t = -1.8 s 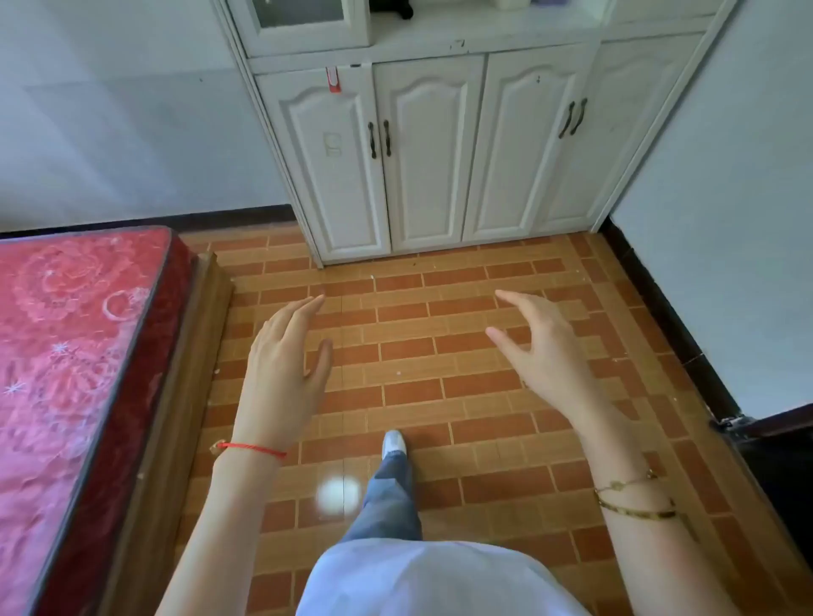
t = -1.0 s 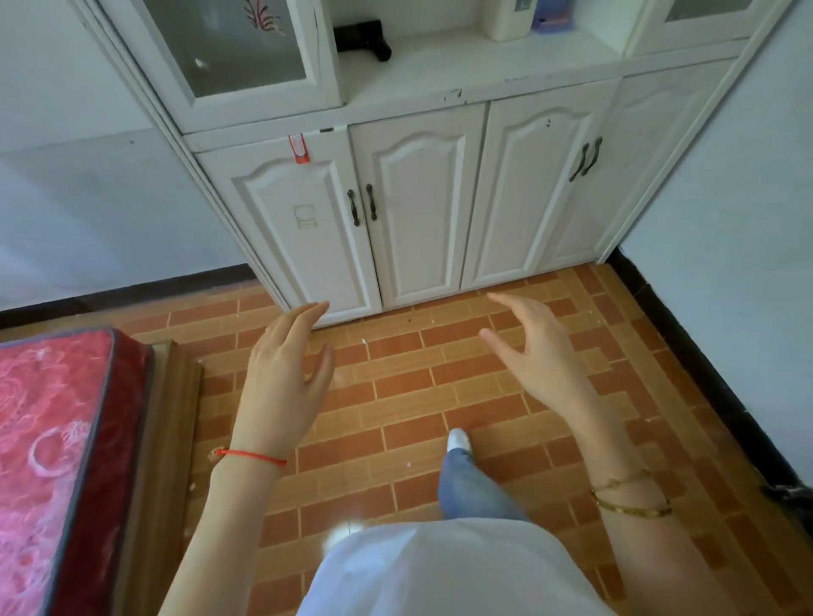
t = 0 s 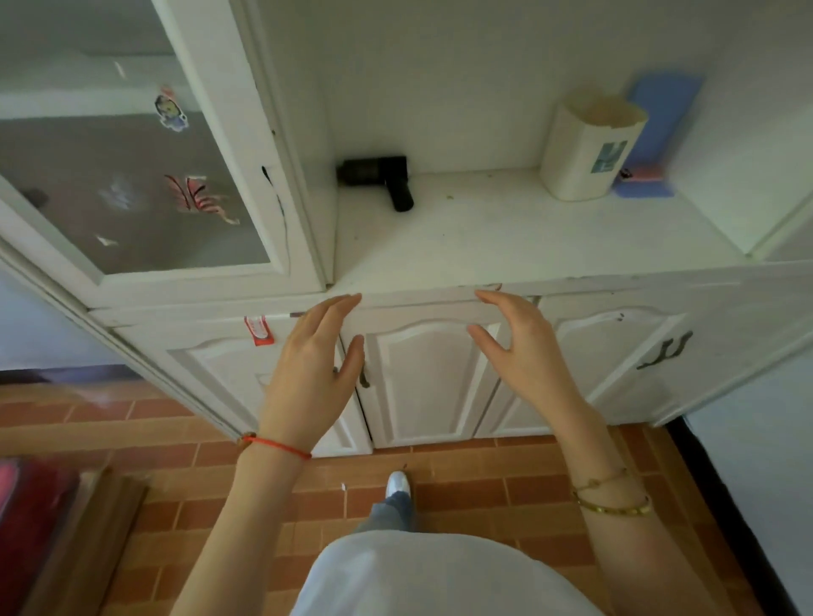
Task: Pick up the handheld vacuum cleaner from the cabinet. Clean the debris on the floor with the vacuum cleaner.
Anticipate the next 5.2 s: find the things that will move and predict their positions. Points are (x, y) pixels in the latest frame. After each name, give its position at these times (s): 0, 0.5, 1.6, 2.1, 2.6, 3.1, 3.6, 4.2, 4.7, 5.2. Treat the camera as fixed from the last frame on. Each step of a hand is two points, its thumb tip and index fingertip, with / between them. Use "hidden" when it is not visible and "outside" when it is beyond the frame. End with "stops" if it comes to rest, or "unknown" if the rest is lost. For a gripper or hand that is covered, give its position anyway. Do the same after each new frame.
black handheld vacuum cleaner: (380, 173) (380, 173) (382, 170) (416, 153) (448, 184) (508, 228) (535, 304) (687, 480) outside outside
left hand: (356, 341)/(356, 299) (367, 233)/(365, 202) (382, 240)/(376, 231) (382, 240)/(376, 233) (385, 244)/(386, 234) (418, 251)/(425, 243) (447, 286)/(458, 286) (569, 392)/(584, 388) (703, 484)/(725, 480) outside
right hand: (470, 326)/(477, 292) (423, 199)/(434, 183) (389, 180)/(404, 186) (419, 170)/(418, 173) (446, 198)/(446, 205) (503, 243)/(500, 251) (514, 319)/(509, 324) (645, 489)/(630, 491) outside outside

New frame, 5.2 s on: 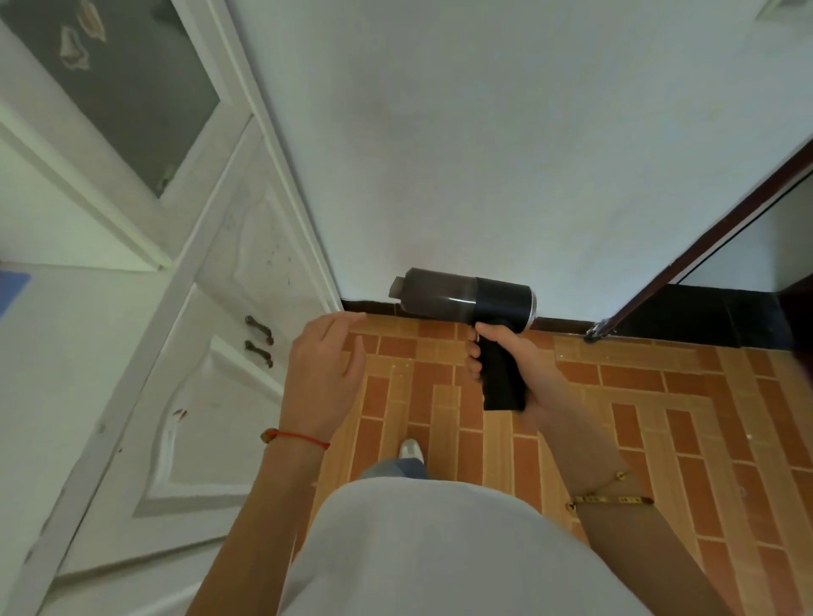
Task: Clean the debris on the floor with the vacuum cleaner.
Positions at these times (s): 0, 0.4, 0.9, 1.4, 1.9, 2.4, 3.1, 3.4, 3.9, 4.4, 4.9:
black handheld vacuum cleaner: (474, 300) (475, 217) (474, 163) (438, 211) (417, 290) (405, 322) (400, 325) (401, 328) (398, 346) (397, 353) (395, 356)
left hand: (355, 338)/(359, 322) (373, 254)/(374, 239) (390, 202)/(386, 198) (369, 249)/(368, 241) (378, 320)/(377, 313) (377, 346)/(375, 338) (372, 350)/(372, 342) (372, 362)/(369, 353) (377, 369)/(370, 360) stops
right hand: (470, 330)/(467, 340) (472, 239)/(468, 252) (477, 182)/(476, 195) (442, 224)/(443, 233) (420, 301)/(422, 303) (407, 331)/(409, 333) (404, 334)/(403, 335) (403, 338)/(402, 337) (396, 351)/(399, 347) (396, 359)/(398, 353) (394, 362)/(394, 355)

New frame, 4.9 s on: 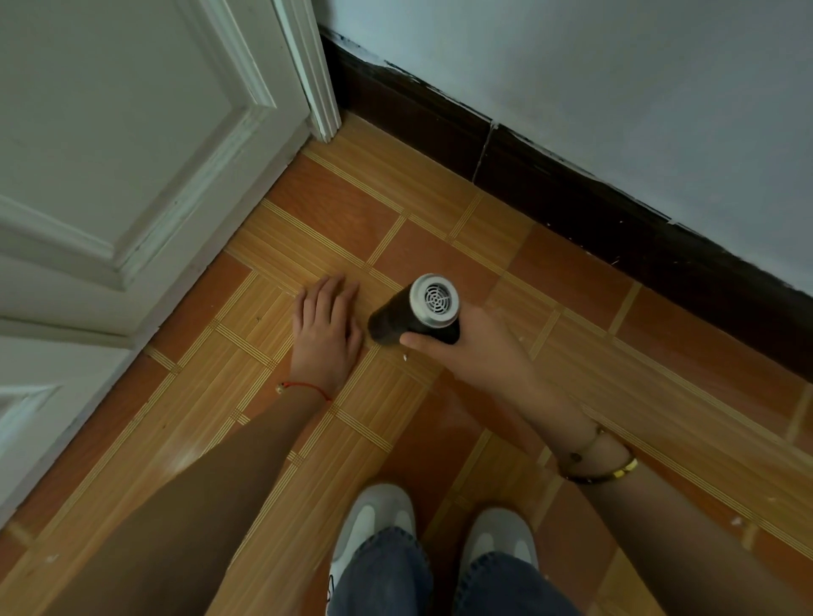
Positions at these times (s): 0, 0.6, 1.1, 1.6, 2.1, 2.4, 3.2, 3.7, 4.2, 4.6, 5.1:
black handheld vacuum cleaner: (415, 312) (445, 356) (488, 343) (523, 343) (572, 340) (513, 317) (413, 179) (326, 152) (317, 143) (235, 255) (217, 264)
left hand: (354, 315)/(349, 283) (352, 319)/(347, 289) (374, 316)/(361, 287) (398, 323)/(400, 294) (406, 324)/(409, 292) (368, 310)/(365, 281) (358, 319)/(356, 282) (361, 322)/(357, 283) (361, 319)/(357, 284) (364, 328)/(351, 306) (365, 324)/(357, 308)
right hand: (401, 335)/(418, 305) (429, 383)/(445, 334) (472, 367)/(493, 335) (500, 363)/(528, 339) (542, 358)/(574, 338) (492, 338)/(518, 310) (397, 203)/(422, 170) (314, 178)/(330, 158) (303, 169)/(324, 142) (235, 285)/(243, 257) (215, 291)/(228, 254)

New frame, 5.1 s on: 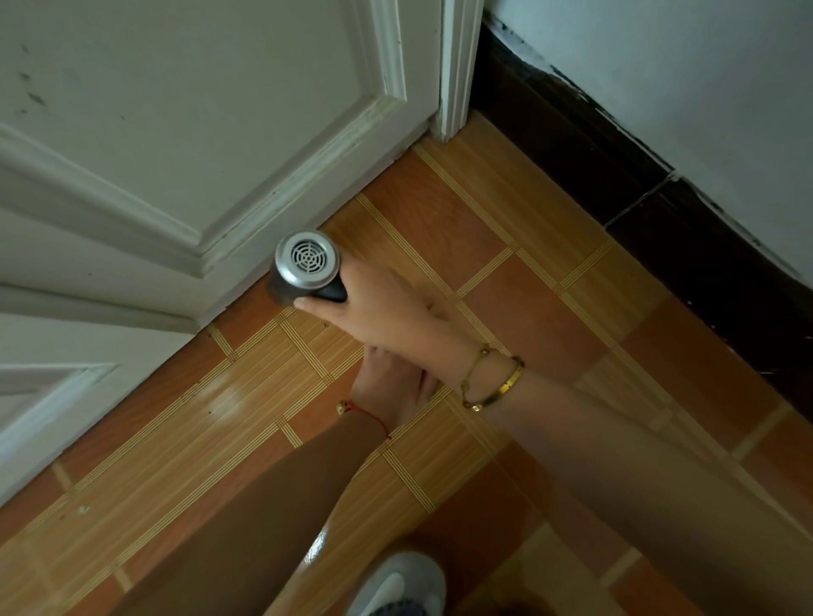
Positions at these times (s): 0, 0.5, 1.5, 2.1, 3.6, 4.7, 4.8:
black handheld vacuum cleaner: (301, 269) (426, 192) (481, 154) (607, 217) (708, 330) (505, 153) (524, 144)
left hand: (436, 363)/(428, 336) (433, 359)/(437, 312) (433, 357)/(438, 316) (433, 357)/(437, 318) (464, 336)/(471, 296) stops
right hand: (293, 302)/(313, 258) (405, 221)/(433, 192) (460, 184)/(493, 149) (577, 239)/(634, 201) (673, 346)/(729, 316) (484, 181)/(506, 161) (494, 170)/(530, 145)

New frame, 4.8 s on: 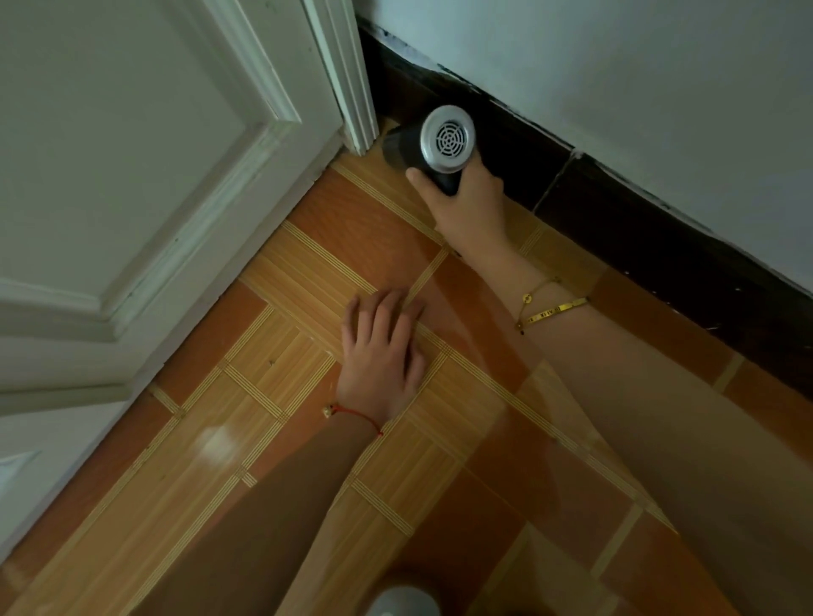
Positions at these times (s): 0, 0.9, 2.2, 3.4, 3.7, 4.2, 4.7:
black handheld vacuum cleaner: (431, 144) (445, 151) (392, 169) (226, 314) (255, 294) (349, 327) (432, 364)
left hand: (416, 342)/(415, 303) (415, 341)/(414, 304) (412, 342)/(413, 303) (255, 405)/(237, 386) (253, 406)/(236, 383) (254, 407)/(237, 390) (324, 398)/(322, 362)
right hand: (405, 175)/(439, 143) (421, 183)/(459, 141) (374, 205)/(397, 174) (223, 350)/(236, 311) (254, 327)/(267, 296) (354, 361)/(364, 341) (425, 403)/(436, 350)

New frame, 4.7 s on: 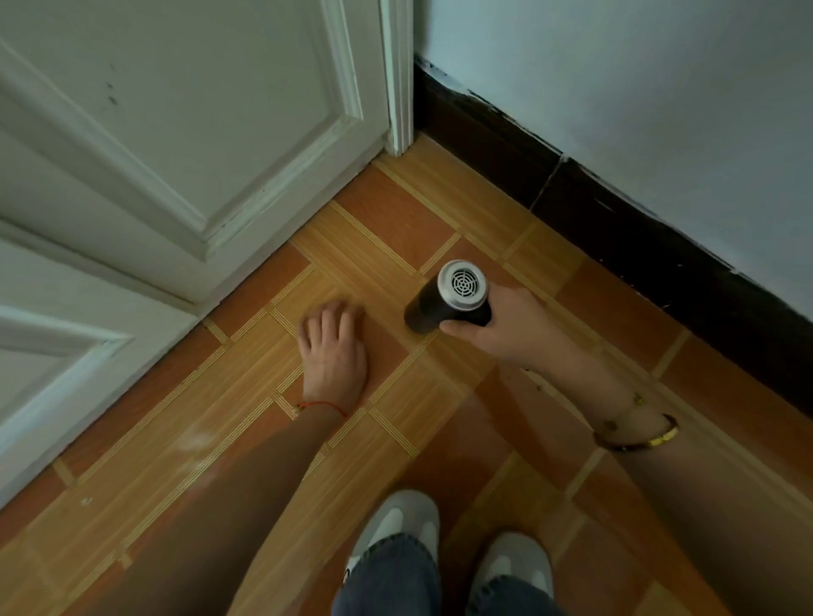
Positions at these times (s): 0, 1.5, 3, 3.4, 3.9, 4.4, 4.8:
black handheld vacuum cleaner: (448, 298) (435, 155) (476, 156) (492, 172) (589, 242) (595, 269) (680, 311)
left hand: (351, 340)/(352, 312) (393, 281)/(389, 254) (392, 280)/(388, 255) (392, 282)/(388, 256) (394, 284)/(388, 258) (484, 316)/(490, 289) (496, 327)/(502, 301)
right hand: (442, 324)/(451, 293) (419, 176)/(437, 155) (459, 177)/(492, 148) (475, 190)/(509, 162) (563, 258)/(604, 236) (575, 282)/(620, 259) (649, 319)/(696, 311)

